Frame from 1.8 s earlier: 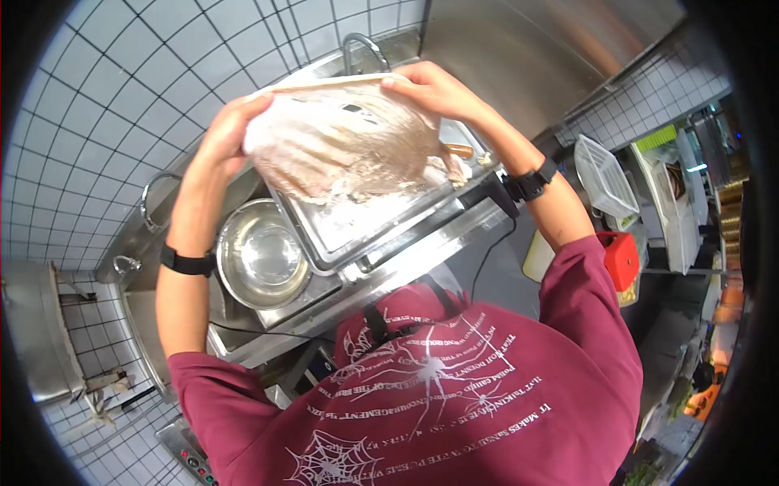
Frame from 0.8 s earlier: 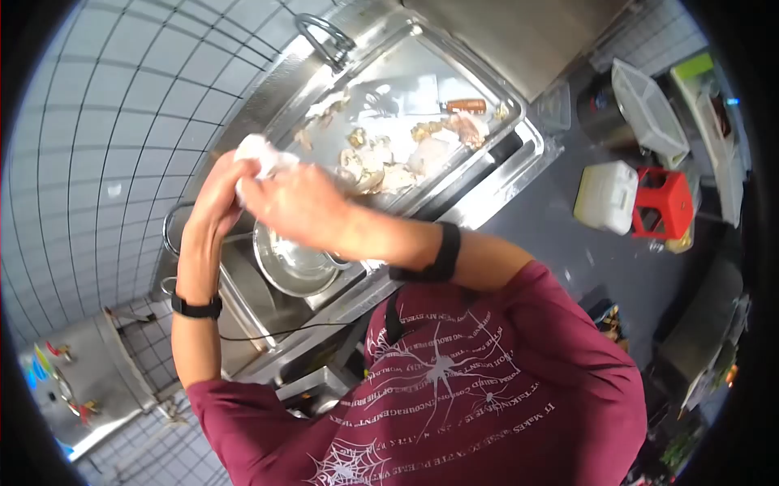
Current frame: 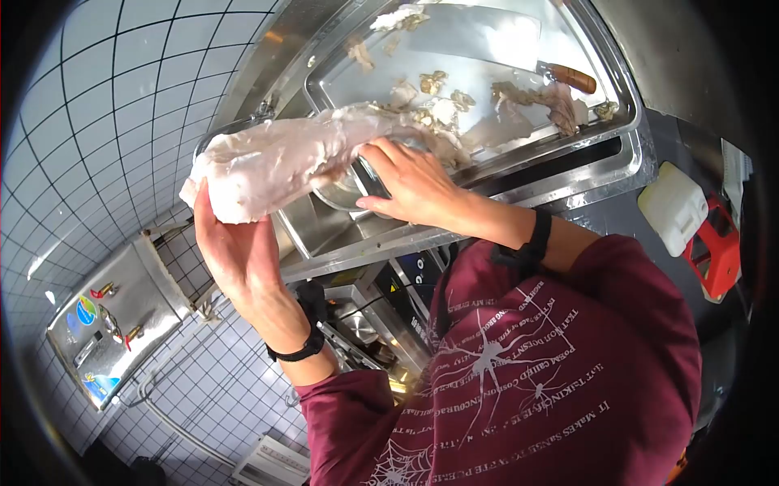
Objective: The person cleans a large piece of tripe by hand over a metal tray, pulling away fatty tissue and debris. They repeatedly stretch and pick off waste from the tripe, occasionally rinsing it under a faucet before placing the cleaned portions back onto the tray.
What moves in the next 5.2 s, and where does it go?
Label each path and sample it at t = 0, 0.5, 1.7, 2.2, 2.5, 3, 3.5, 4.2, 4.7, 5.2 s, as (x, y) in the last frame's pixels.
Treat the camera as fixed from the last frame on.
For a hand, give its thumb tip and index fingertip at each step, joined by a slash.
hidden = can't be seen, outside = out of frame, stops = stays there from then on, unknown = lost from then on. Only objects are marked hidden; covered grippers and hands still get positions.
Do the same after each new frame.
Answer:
large pale piece of tripe: (290, 158) (266, 143) (248, 136) (216, 160) (220, 162) (288, 137) (273, 151) (287, 182) (305, 159) (326, 150)
left hand: (200, 187)/(211, 160) (173, 173)/(182, 141) (153, 141)/(165, 113) (122, 178)/(133, 153) (132, 171)/(144, 145) (197, 142)/(218, 118) (143, 179)/(157, 147) (173, 217)/(183, 197) (227, 177)/(243, 162) (212, 151)/(230, 152)
right hand: (366, 199)/(369, 156) (328, 171)/(336, 148) (255, 63)/(269, 81) (162, 66)/(237, 92) (160, 118)/(229, 138) (373, 231)/(323, 211) (409, 94)/(391, 75) (435, 121)/(422, 122) (375, 82)/(368, 111) (407, 116)/(436, 141)

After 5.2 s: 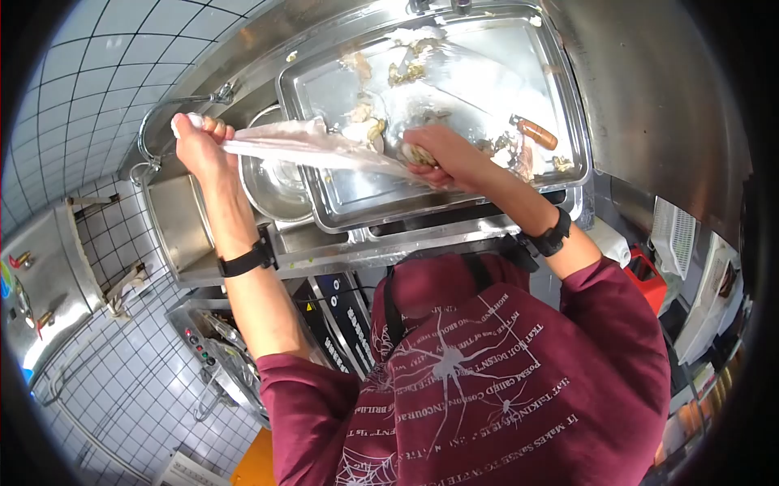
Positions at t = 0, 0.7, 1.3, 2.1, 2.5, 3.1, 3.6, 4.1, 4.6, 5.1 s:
large pale piece of tripe: (310, 146) (351, 147) (388, 150) (426, 149) (405, 147) (374, 149) (391, 151) (403, 152) (390, 148) (370, 175)
left hand: (178, 115)/(196, 122) (179, 114)/(196, 118) (206, 109)/(221, 113) (395, 141)/(398, 107) (348, 123)/(349, 117) (331, 129)/(332, 124) (338, 135)/(341, 128) (340, 132)/(343, 124) (330, 153)/(348, 147) (328, 188)/(349, 181)
right hand: (404, 133)/(425, 164) (486, 144)/(488, 161) (536, 152)/(539, 171) (444, 33)/(443, 63) (445, 131)/(455, 136) (445, 186)/(450, 185) (496, 204)/(502, 205) (546, 200)/(549, 201) (495, 111)/(486, 98) (404, 165)/(387, 148)

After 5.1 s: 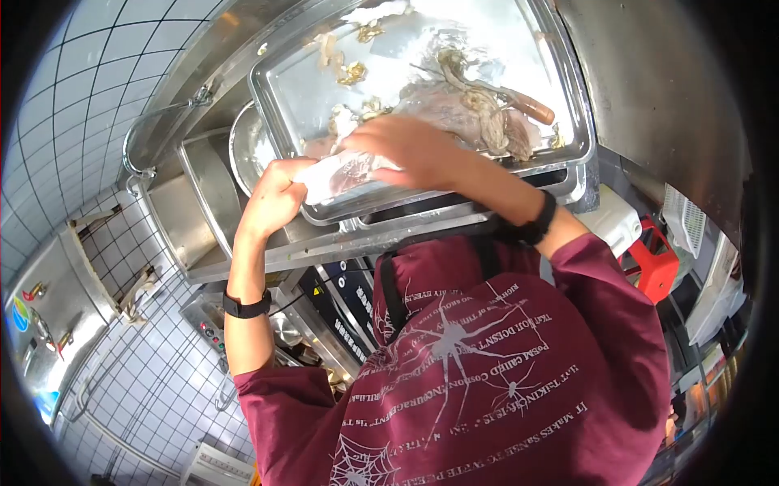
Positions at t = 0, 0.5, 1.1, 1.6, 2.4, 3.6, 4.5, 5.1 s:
large pale piece of tripe: (338, 174) (343, 184) (340, 195) (350, 211) (317, 222) (363, 153) (370, 139) (326, 157)
left hand: (298, 191)/(320, 181) (305, 214)/(327, 198) (345, 234)/(340, 232) (317, 246)/(309, 249) (299, 235)/(290, 235) (333, 115)/(359, 113) (333, 110)/(347, 106) (272, 134)/(291, 123)
right hand: (373, 160)/(352, 144) (371, 158)/(373, 154) (373, 204)/(375, 197) (433, 151)/(445, 152) (458, 151)/(471, 161) (357, 156)/(363, 168) (380, 156)/(388, 174) (465, 78)/(459, 82)

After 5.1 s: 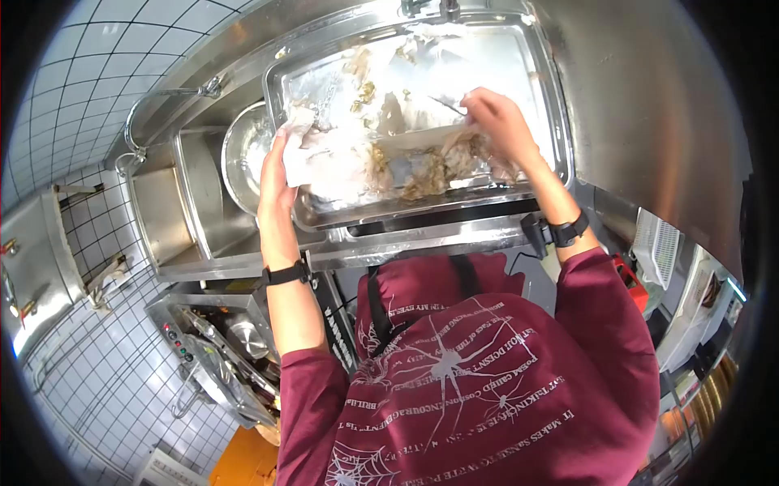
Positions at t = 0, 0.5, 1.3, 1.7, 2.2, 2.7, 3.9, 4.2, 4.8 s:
large pale piece of tripe: (335, 160) (314, 182) (305, 204) (298, 194) (306, 194) (309, 211) (333, 175) (327, 171) (324, 177)
left hand: (286, 131)/(303, 125) (272, 183)/(291, 170) (274, 200)/(301, 188) (281, 197)/(304, 197) (285, 190)/(310, 175) (225, 198)/(244, 187) (315, 192)/(300, 180) (347, 204)/(345, 196) (354, 203)/(352, 187)
right hand: (470, 106)/(464, 110) (421, 151)/(412, 128) (328, 220)/(329, 217) (310, 234)/(320, 221) (310, 222)/(322, 223) (352, 262)/(374, 255) (364, 220)/(369, 214) (358, 193)/(357, 187) (355, 179)/(354, 177)

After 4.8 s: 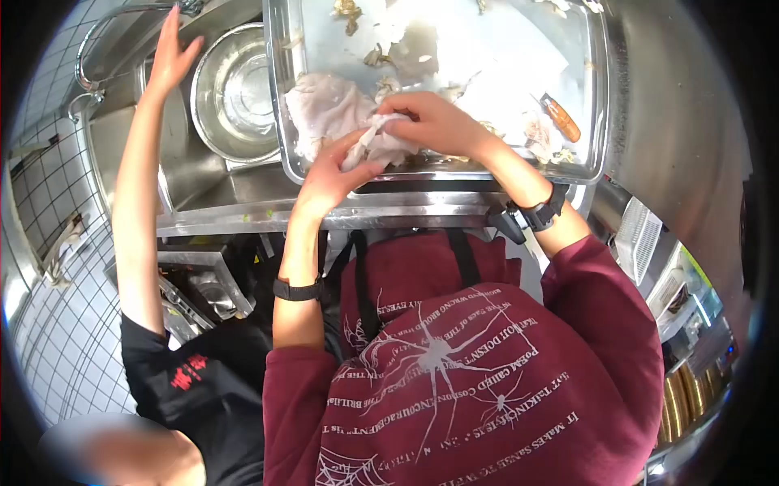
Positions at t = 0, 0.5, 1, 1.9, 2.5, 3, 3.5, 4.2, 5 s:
large pale piece of tripe: (342, 119) (344, 118) (343, 115) (362, 130) (362, 134) (354, 128) (348, 121) (339, 94) (395, 121)
left hand: (381, 159)/(375, 137) (362, 131)/(375, 129) (364, 121)/(378, 124) (330, 112)/(348, 125) (360, 179)/(349, 181) (352, 173)/(341, 173) (360, 189)/(353, 160) (320, 148)/(332, 121) (317, 36)/(335, 38)
right hand: (389, 128)/(383, 124) (378, 115)/(386, 114) (370, 99)/(382, 98) (414, 100)/(420, 107) (447, 212)/(436, 199) (436, 212)/(431, 200) (444, 205)/(427, 181) (360, 162)/(347, 131) (565, 128)/(561, 113)

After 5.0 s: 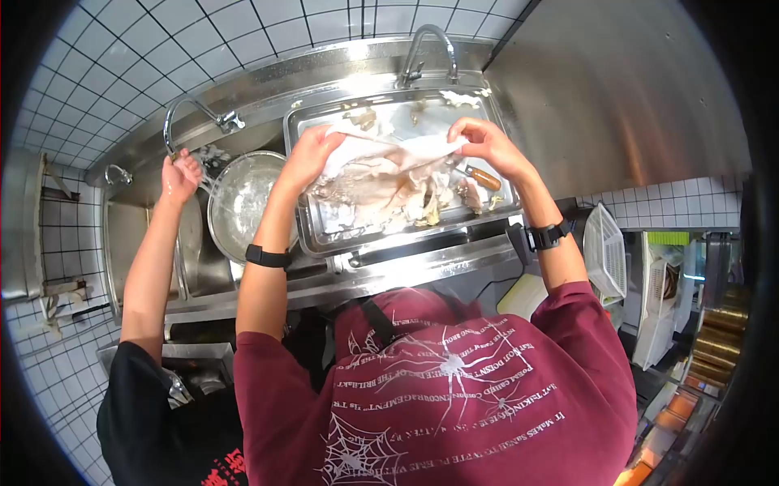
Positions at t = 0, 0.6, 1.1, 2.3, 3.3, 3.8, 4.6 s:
large pale piece of tripe: (380, 173) (437, 138) (477, 137) (490, 145) (428, 93) (372, 152) (353, 186)
left hand: (342, 134)/(346, 138) (369, 59)/(359, 80) (458, 25)/(439, 51) (461, 5)/(433, 30) outside (307, 139)/(311, 141) (325, 229)/(324, 216)
right hand: (455, 148)/(452, 144) (517, 95)/(512, 109) (542, 89)/(510, 89) (582, 74)/(546, 80) outside (388, 176)/(377, 169) (392, 177)/(387, 172)

